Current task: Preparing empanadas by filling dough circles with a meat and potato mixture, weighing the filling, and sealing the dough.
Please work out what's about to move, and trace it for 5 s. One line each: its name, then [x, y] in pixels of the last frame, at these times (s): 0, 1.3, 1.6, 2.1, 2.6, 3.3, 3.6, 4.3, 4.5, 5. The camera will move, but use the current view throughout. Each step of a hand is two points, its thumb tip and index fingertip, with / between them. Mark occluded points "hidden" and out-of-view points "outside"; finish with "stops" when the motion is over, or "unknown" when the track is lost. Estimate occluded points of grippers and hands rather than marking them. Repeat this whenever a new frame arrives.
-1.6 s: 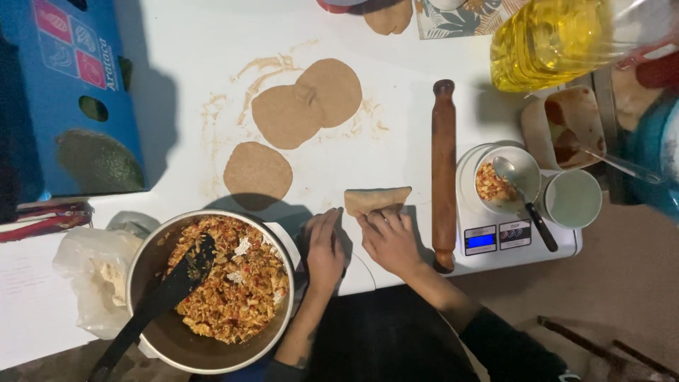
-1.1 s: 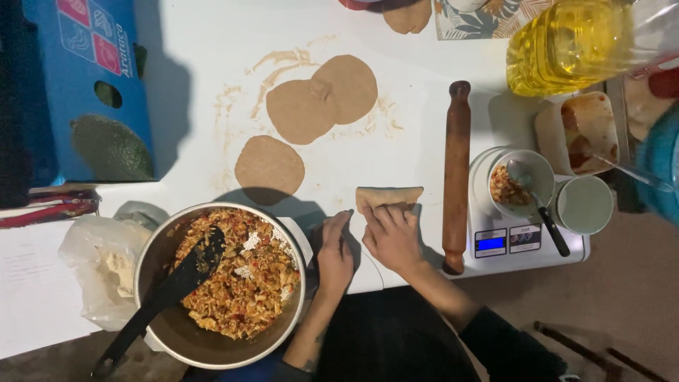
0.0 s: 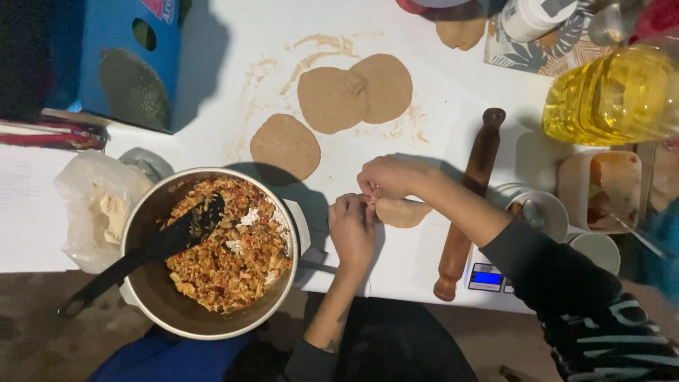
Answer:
left hand: [372, 206]/[367, 199] [362, 221]/[351, 215] [360, 226]/[351, 221] [359, 242]/[359, 228] [365, 248]/[365, 233] [370, 253]/[375, 227] [385, 257]/[399, 216] [407, 242]/[415, 213] [404, 241]/[413, 212] [394, 242]/[410, 213]
right hand: [377, 198]/[373, 192] [373, 204]/[368, 188] [380, 208]/[370, 191] [374, 258]/[381, 232] [378, 255]/[394, 233] [386, 255]/[406, 238] [404, 260]/[416, 247] [409, 269]/[423, 246] [410, 268]/[421, 250] [416, 261]/[426, 241]

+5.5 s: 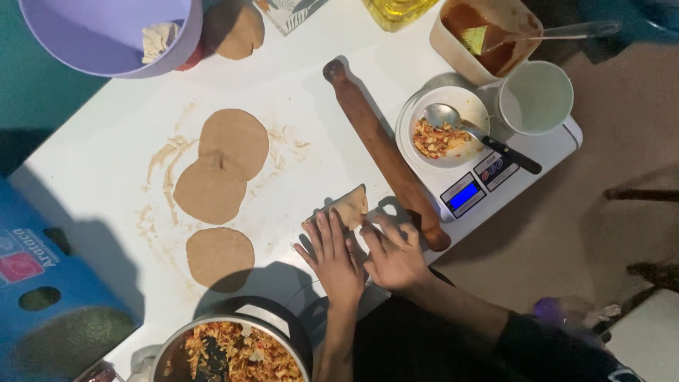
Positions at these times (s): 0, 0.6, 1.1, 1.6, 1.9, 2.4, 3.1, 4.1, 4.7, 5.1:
folded half-moon empanada: [341, 210] [343, 209] [338, 214] [336, 216] [336, 215] [335, 214] [337, 215] [332, 218] stops
left hand: [348, 241]/[331, 216] [346, 239]/[326, 215] [335, 243]/[312, 221] [328, 256]/[302, 237] [324, 261]/[296, 244] [319, 266]/[292, 248] [317, 268]/[292, 248] [316, 267]/[293, 249] [314, 267]/[289, 248] [316, 249]/[293, 221]
right hand: [370, 256]/[364, 227] [368, 247]/[364, 214] [365, 239]/[359, 208] [368, 244]/[362, 219] [367, 260]/[360, 227] [359, 273]/[352, 242] [359, 268]/[345, 251] [330, 262]/[329, 216] [339, 251]/[335, 202] [337, 233]/[319, 206]

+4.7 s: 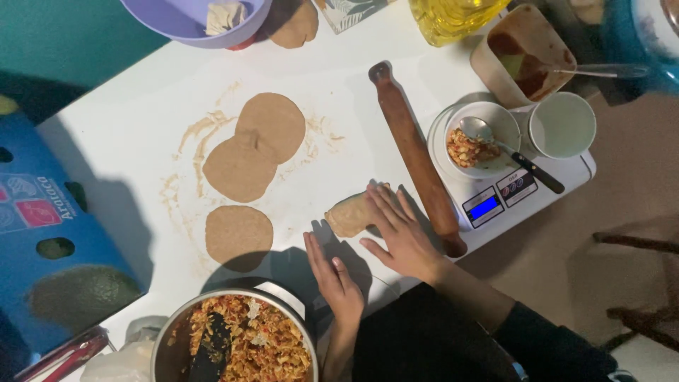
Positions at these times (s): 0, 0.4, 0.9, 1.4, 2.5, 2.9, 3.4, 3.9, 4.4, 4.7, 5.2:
folded half-moon empanada: [358, 212] [354, 212] [355, 217] [356, 226] [354, 215] [343, 221] [331, 238] [326, 236] [324, 227] [331, 232] [361, 236]
left hand: [335, 255]/[311, 234] [336, 240]/[319, 209] [337, 221]/[329, 206] [350, 237]/[338, 230] [313, 214]/[325, 178] [300, 214]/[338, 187] [278, 227]/[333, 201] [272, 235]/[322, 199] [266, 224]/[319, 187] [273, 209]/[338, 186] [306, 190]/[377, 191]
right hand: [360, 243]/[365, 194] [358, 227]/[345, 198] [365, 226]/[346, 210] [378, 236]/[347, 220] [361, 217]/[349, 183] [354, 184]/[350, 175] [349, 200]/[346, 196] [348, 196]/[342, 186] [353, 177]/[347, 173] [333, 240]/[293, 169] [383, 253]/[347, 218]

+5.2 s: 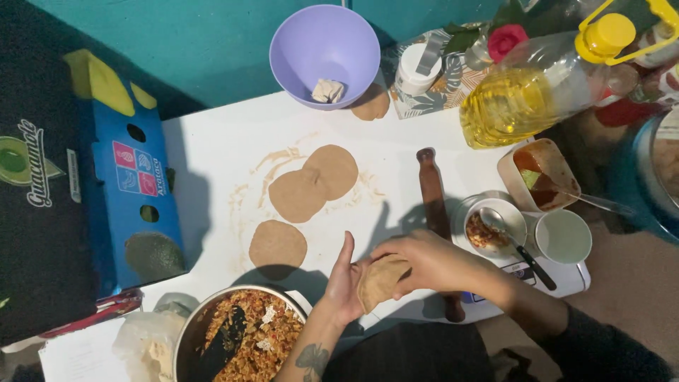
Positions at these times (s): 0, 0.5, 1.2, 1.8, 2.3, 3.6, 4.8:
folded half-moon empanada: [382, 281] [388, 275] [364, 235] [366, 237] [369, 244] [384, 261] [382, 268]
left hand: [344, 232]/[401, 248] [353, 226]/[396, 245] [328, 229]/[353, 207] [333, 233]/[361, 218] [335, 235]/[364, 220] [345, 241]/[385, 228] [335, 243]/[384, 225]
right hand: [398, 299]/[375, 262] [406, 296]/[389, 265] [365, 244]/[368, 224] [372, 255]/[371, 235] [393, 249]/[389, 240] [398, 226]/[394, 215] [411, 235]/[407, 224]

